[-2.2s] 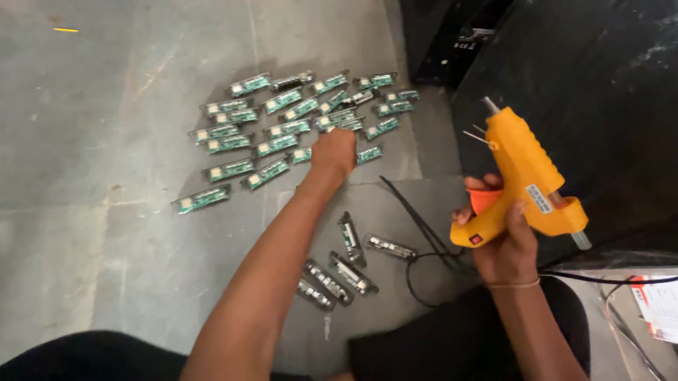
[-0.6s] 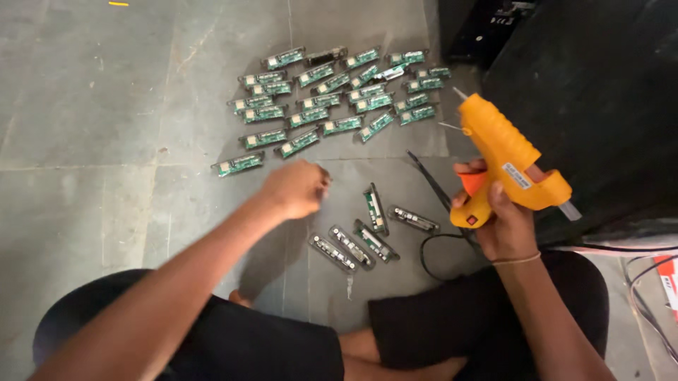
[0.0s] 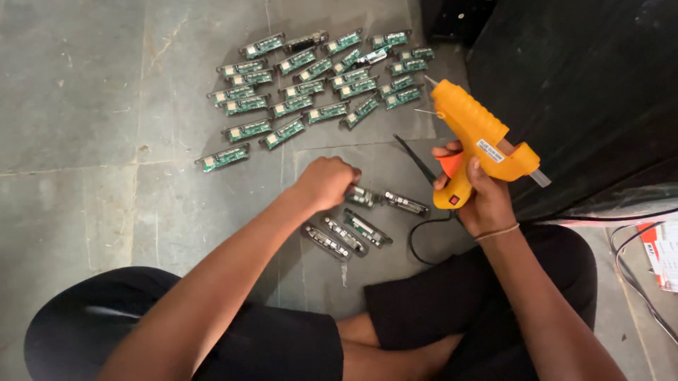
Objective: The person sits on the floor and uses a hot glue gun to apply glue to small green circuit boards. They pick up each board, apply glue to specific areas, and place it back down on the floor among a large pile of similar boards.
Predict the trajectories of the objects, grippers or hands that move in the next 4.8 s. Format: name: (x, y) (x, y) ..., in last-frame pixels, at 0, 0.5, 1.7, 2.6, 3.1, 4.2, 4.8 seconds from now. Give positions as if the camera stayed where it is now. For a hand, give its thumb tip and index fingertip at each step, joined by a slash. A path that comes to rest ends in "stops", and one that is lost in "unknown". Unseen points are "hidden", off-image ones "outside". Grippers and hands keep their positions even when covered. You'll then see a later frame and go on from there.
yellow hot glue gun: (479, 135) (469, 131) (447, 141) (429, 162) (419, 165) stops
green circuit board in casing: (360, 196) (357, 143) (332, 127) (352, 117) (359, 127) stops
left hand: (341, 191)/(349, 183) (352, 138)/(357, 145) (315, 117)/(328, 118) (336, 116)/(342, 130) (342, 111)/(346, 120) (347, 116)/(343, 131) (347, 115)/(344, 130)
right hand: (475, 159)/(458, 141) (470, 155)/(443, 144) (446, 167)/(430, 146) (414, 196)/(414, 164) (408, 201)/(404, 176) (407, 198)/(413, 195) (406, 200)/(415, 196)

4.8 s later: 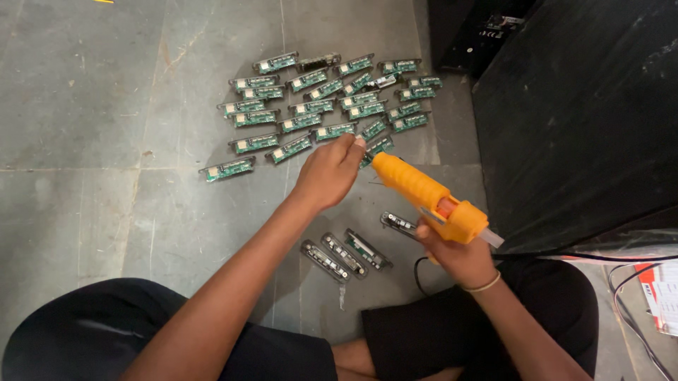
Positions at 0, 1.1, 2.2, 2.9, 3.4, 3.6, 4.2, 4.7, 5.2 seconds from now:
yellow hot glue gun: (429, 198) (440, 193) (448, 191) (448, 191) (462, 186) stops
left hand: (359, 141)/(355, 154) (359, 141)/(357, 155) (359, 141)/(355, 158) (361, 143)/(356, 158) (352, 141)/(350, 161) (351, 137)/(343, 158) (347, 138)/(350, 154) (347, 133)/(336, 157) (346, 134)/(354, 148)
right hand: (413, 230)/(422, 226) (424, 223)/(434, 211) (432, 220)/(442, 205) (431, 220)/(441, 207) (456, 209)/(451, 199) (460, 208)/(451, 207) (463, 210)/(455, 200) (458, 209)/(451, 202) (458, 209)/(452, 211)

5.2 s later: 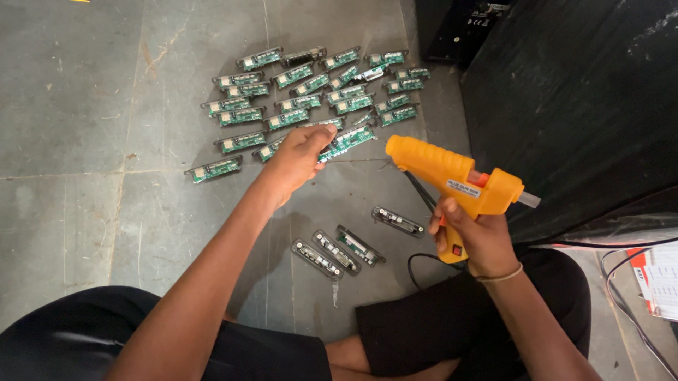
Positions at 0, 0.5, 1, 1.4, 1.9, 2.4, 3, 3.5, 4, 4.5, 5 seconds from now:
yellow hot glue gun: (454, 176) (450, 175) (455, 177) (429, 192) (428, 191) (429, 192) (433, 189) (434, 191) (433, 192) (434, 192) (502, 153)
green circuit board in casing: (346, 143) (348, 145) (345, 133) (332, 119) (337, 124) (339, 124) (337, 123) (336, 121) (334, 120) (335, 122) (303, 145)
left hand: (331, 130)/(340, 143) (332, 131)/(341, 149) (336, 131)/(350, 146) (331, 123)/(341, 132) (334, 124)/(347, 141) (337, 124)/(349, 141) (336, 125)/(347, 138) (336, 130)/(345, 133) (333, 127)/(344, 132) (335, 129)/(345, 130) (304, 144)/(304, 140)
right hand: (446, 201)/(441, 203) (443, 200)/(439, 188) (447, 204)/(437, 177) (419, 219)/(418, 191) (416, 220)/(416, 196) (409, 224)/(416, 217) (413, 221)/(421, 209) (421, 222)/(420, 204) (421, 222)/(421, 202) (422, 221)/(421, 200) (483, 167)/(491, 152)

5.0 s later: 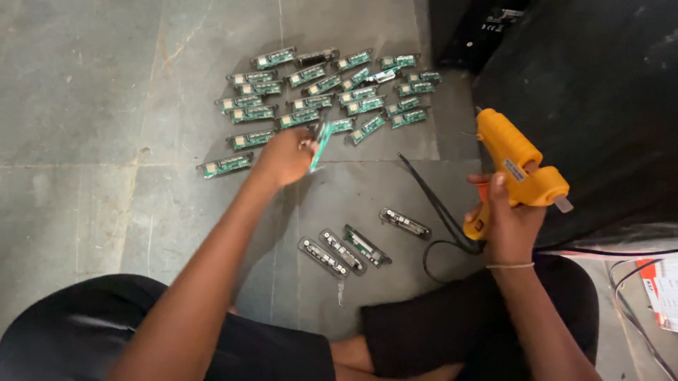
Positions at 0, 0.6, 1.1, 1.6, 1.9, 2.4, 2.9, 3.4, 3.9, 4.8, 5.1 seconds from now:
yellow hot glue gun: (516, 161) (525, 158) (478, 169) (531, 165) (506, 162) (503, 158) (485, 163) (445, 179) (441, 181) stops
green circuit board in casing: (405, 223) (405, 223) (405, 223) (405, 223) (412, 223) (394, 164) (370, 134) (365, 146) (352, 179) (349, 178) (347, 170)
left hand: (320, 145)/(320, 142) (319, 155)/(317, 145) (292, 194)/(298, 193) (370, 220)/(377, 203) (392, 226)/(399, 208) (384, 174)/(382, 164) (352, 141)/(352, 119) (351, 154)/(347, 139) (346, 179)/(337, 175) (349, 189)/(342, 184) (346, 180)/(340, 179)
right hand: (497, 174)/(505, 159) (513, 173)/(523, 156) (464, 186)/(473, 178) (522, 181)/(525, 160) (497, 177)/(497, 160) (497, 172)/(490, 158) (478, 180)/(467, 160) (437, 202)/(432, 183) stops

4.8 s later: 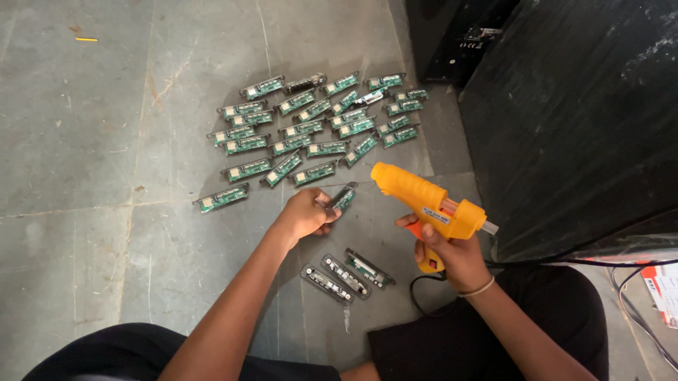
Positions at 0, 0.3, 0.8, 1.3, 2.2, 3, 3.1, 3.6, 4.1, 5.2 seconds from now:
yellow hot glue gun: (427, 202) (426, 201) (430, 198) (432, 196) (432, 197) (417, 210) stops
green circuit board in casing: (340, 199) (338, 191) (340, 181) (352, 171) (360, 167) stops
left hand: (340, 211)/(333, 207) (337, 202)/(331, 202) (338, 194)/(332, 195) (347, 173)/(347, 180) (350, 169)/(348, 175) stops
right hand: (426, 224)/(416, 202) (423, 225)/(416, 202) (416, 233)/(415, 206) (417, 230)/(419, 201) (417, 228)/(419, 209) (406, 242)/(406, 227) (406, 243)/(407, 227) (402, 241)/(406, 236) stops

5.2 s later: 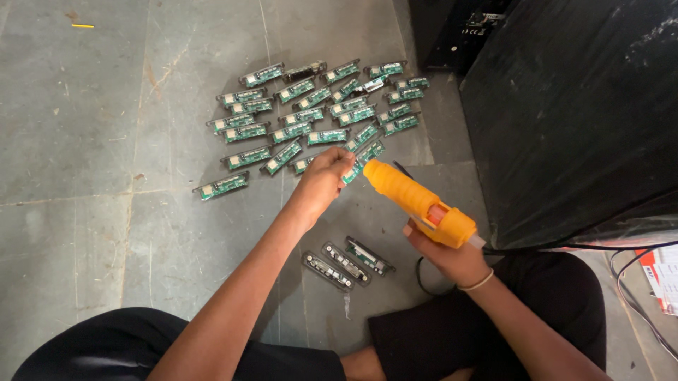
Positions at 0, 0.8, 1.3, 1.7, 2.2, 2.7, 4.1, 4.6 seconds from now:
yellow hot glue gun: (420, 203) (425, 197) (422, 198) (425, 197) (429, 195) (426, 195) (426, 205) (456, 179)
green circuit board in casing: (361, 162) (362, 162) (361, 162) (361, 162) (360, 163) (360, 163) (359, 159) (347, 147)
left hand: (352, 158)/(354, 168) (353, 158)/(352, 169) (351, 158)/(351, 168) (350, 159)/(351, 170) (350, 159)/(350, 170) (351, 161)/(349, 170) (344, 151)/(343, 169) (336, 146)/(351, 160)
right hand: (404, 233)/(412, 224) (410, 228)/(417, 218) (410, 229)/(418, 215) (411, 227)/(421, 215) (412, 224)/(423, 217) (412, 227)/(424, 216) (412, 239)/(415, 214) (434, 208)/(442, 188)

